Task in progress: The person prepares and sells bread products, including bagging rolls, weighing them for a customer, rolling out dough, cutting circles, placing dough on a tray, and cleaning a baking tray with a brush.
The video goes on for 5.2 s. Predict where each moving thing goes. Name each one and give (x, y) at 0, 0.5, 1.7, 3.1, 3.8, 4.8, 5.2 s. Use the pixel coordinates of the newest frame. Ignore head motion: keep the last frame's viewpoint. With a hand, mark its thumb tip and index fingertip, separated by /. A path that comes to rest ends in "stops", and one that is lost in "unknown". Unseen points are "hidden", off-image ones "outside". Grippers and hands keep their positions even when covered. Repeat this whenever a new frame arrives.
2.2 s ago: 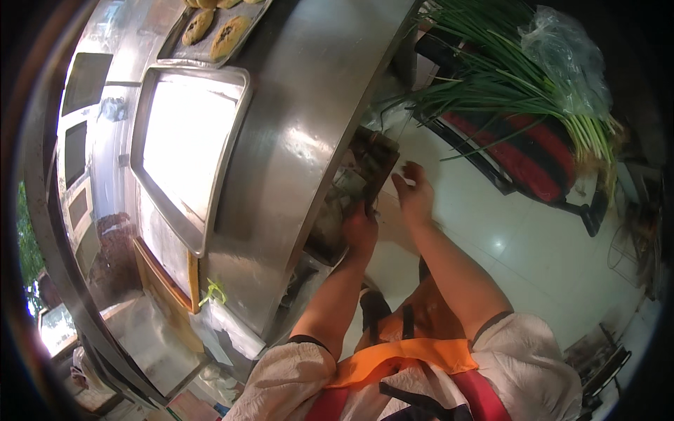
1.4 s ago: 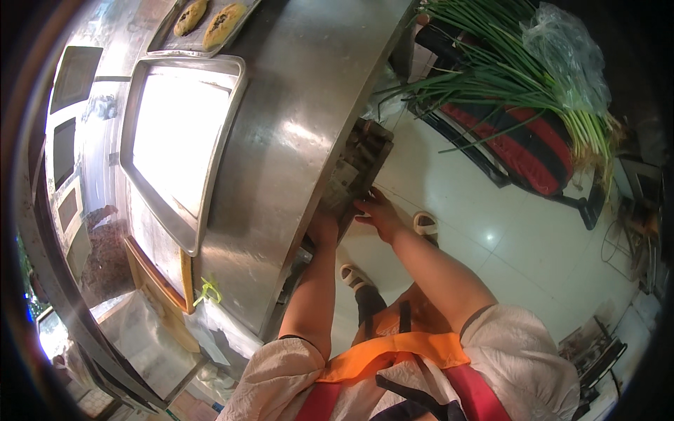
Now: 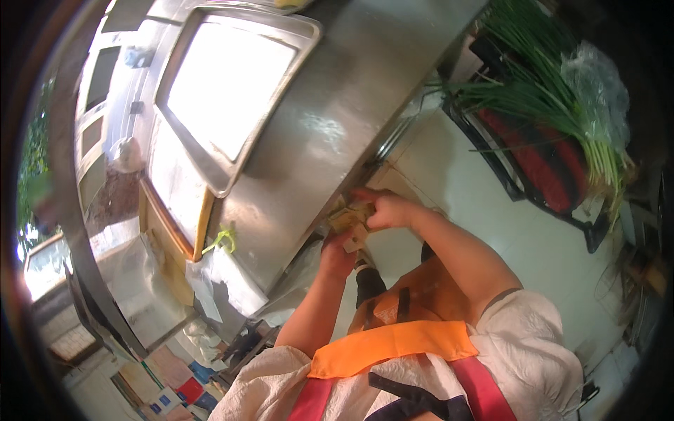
cash drawer: (278, 181) (131, 220) (165, 291) hidden hidden hidden hidden
banknotes: (350, 221) (216, 270) (73, 243) hidden hidden hidden hidden
left hand: (350, 230)/(345, 214) (229, 281)/(215, 263) (266, 361)/(269, 357) (349, 246)/(336, 234) (329, 230)/(334, 218) (345, 238)/(344, 232) (391, 382)/(390, 381)
right hand: (367, 218)/(355, 197) (211, 278)/(210, 271) (64, 236)/(64, 227) (321, 222)/(332, 211) (328, 215)/(324, 212) (340, 214)/(338, 205) (335, 292)/(331, 284)

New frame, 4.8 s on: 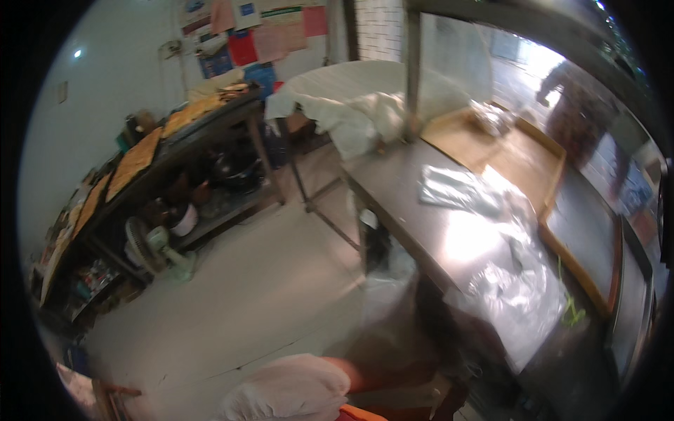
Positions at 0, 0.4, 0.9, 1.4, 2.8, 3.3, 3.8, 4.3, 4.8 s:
long wooden rolling pin: hidden hidden hidden (57, 250) (57, 250) (60, 254) (53, 286) (58, 288) (61, 256)
round dough cutter with metal bar handle: hidden hidden hidden hidden (54, 228) (54, 228) (54, 228) (54, 228) (64, 218)
left hand: (427, 374)/(430, 371) (200, 386)/(200, 379) outside unknown
right hand: (457, 374)/(463, 370) (389, 377)/(395, 370) (212, 351)/(221, 348) (108, 300)/(112, 300) (66, 240)/(66, 237) (57, 254)/(57, 251) (48, 283)/(49, 280) (52, 275)/(53, 271) (64, 224)/(65, 224)

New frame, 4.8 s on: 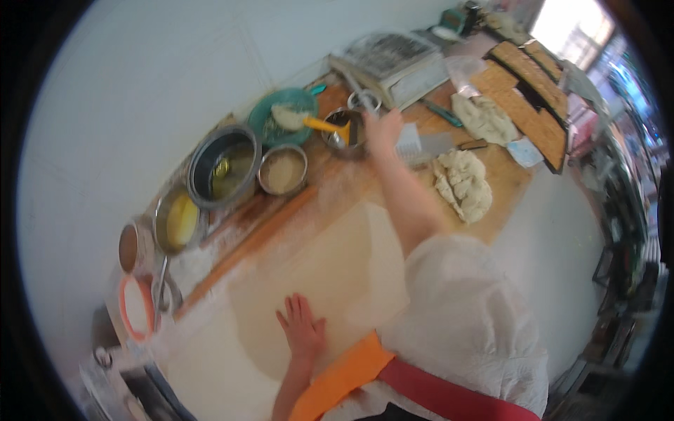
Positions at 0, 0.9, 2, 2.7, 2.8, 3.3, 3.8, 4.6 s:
round dough cutter with metal bar handle: (363, 101) (424, 219) (409, 282) (357, 268) (357, 283) (312, 257) (315, 346) (281, 347)
left hand: (322, 320)/(301, 298) (285, 265)/(267, 256) (397, 285)/(390, 283) (354, 306)/(349, 301) (352, 316)/(346, 310) (307, 272)/(307, 271) (304, 344)/(302, 338) (278, 359)/(276, 356)
right hand: (363, 117)/(378, 117) (454, 239)/(456, 227) (421, 258)/(397, 241) (375, 269)/(348, 255) (373, 290)/(351, 278) (329, 262)/(304, 256) (320, 327)/(298, 313) (287, 339)/(259, 324)

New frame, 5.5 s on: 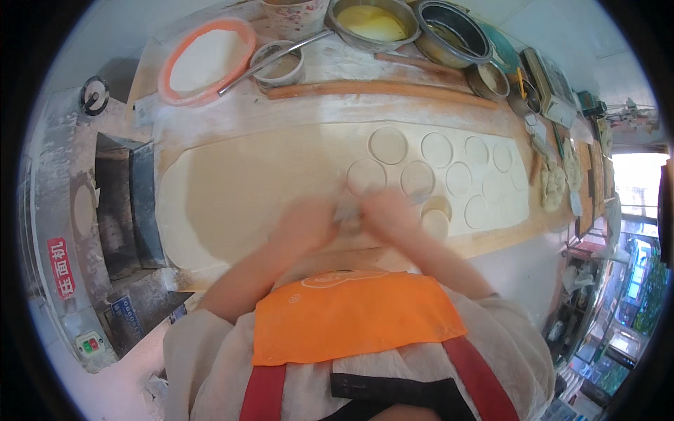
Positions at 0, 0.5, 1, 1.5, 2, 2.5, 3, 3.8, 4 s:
round dough cutter with metal bar handle: (349, 213) (328, 133) (282, 205) (266, 194) (227, 144) (197, 166) (172, 206) (251, 96) (242, 101)
large dough sheet: (348, 184) (348, 184) (348, 184) (348, 184) (348, 184) (348, 184) (348, 184) (348, 184) (325, 174)
left hand: (338, 224)/(329, 220) (311, 167)/(305, 163) (269, 215)/(263, 213) (252, 198)/(251, 195) (218, 172)/(217, 169) (194, 189)/(193, 179) (166, 213)/(166, 215) (186, 253)/(174, 253) (159, 250)/(156, 251)
right hand: (370, 204)/(351, 177) (339, 140)/(316, 117) (297, 196)/(270, 169) (272, 176)/(252, 155) (233, 155)/(211, 140) (197, 158)/(180, 152) (165, 186)/(155, 190) (258, 95)/(262, 80) (225, 136)/(233, 111)

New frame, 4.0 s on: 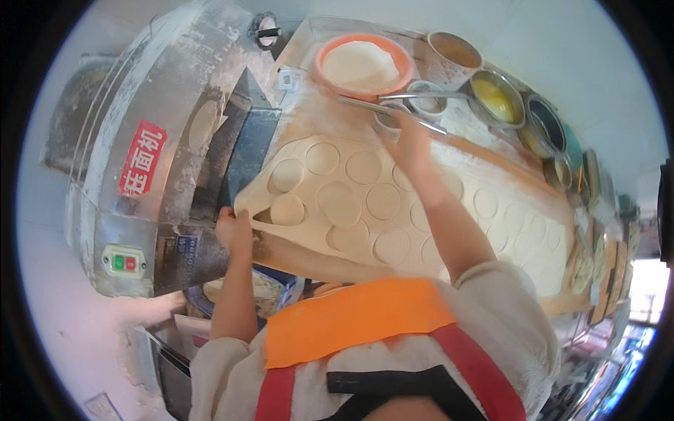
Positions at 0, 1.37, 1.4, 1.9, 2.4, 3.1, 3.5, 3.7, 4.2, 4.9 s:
large dough sheet: (405, 210) (480, 244) (480, 244) (512, 247) (524, 248) (532, 250) (543, 253) (544, 262) (554, 266) (573, 285)
round dough disc: hidden hidden hidden (495, 258) (491, 266) (480, 265) (473, 264) (474, 265) (517, 289) (529, 327)
left hand: (250, 211)/(244, 211) (436, 231)/(427, 214) (433, 225)/(423, 211) (424, 219)/(421, 200) (487, 260)/(480, 252) (493, 261)/(483, 265) (464, 254)/(462, 248) (466, 257)/(465, 249) (514, 280)/(514, 273) (526, 243)/(536, 231)
right hand: (376, 141)/(388, 124) (477, 248)/(479, 233) (479, 247)/(481, 234) (555, 270)/(561, 266) (498, 284)/(506, 274) (511, 295)/(507, 285) (596, 298)/(598, 296) (569, 270)/(581, 262) (578, 281)/(579, 279) (522, 327)/(519, 324)

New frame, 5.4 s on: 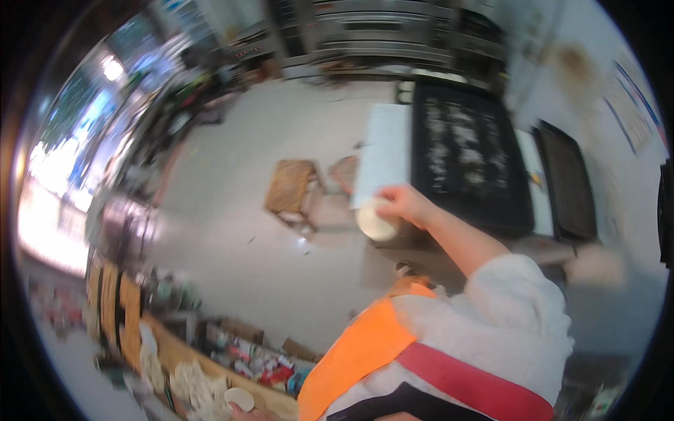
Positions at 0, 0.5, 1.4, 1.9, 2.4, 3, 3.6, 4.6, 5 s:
round dough disc: (377, 219) (437, 93) hidden hidden (433, 91) stops
round dough disc: (239, 399) (353, 202) (437, 94) (445, 95) (454, 96) (454, 96) (454, 96) (454, 96) hidden
round dough disc: (279, 420) (279, 420) (279, 420) (288, 415) (281, 361) (407, 149) (480, 94) (480, 94) hidden
round dough disc: outside outside outside outside (225, 408) (301, 326) (445, 134) (497, 109) (497, 109)
left hand: (233, 391)/(233, 385) (339, 200)/(337, 197) (307, 312)/(302, 312) (282, 411)/(282, 416) (218, 403)/(220, 411) (202, 369)/(201, 362) (428, 130)/(422, 127) (363, 235)/(361, 233) (321, 349)/(319, 348)
right hand: (382, 210)/(376, 200) (433, 105)/(438, 99) (443, 104)/(450, 101) (294, 322)/(276, 311) (282, 353)/(283, 349) (414, 143)/(412, 135) (444, 137)/(432, 125) (455, 105)/(457, 109) (447, 104)/(456, 103)

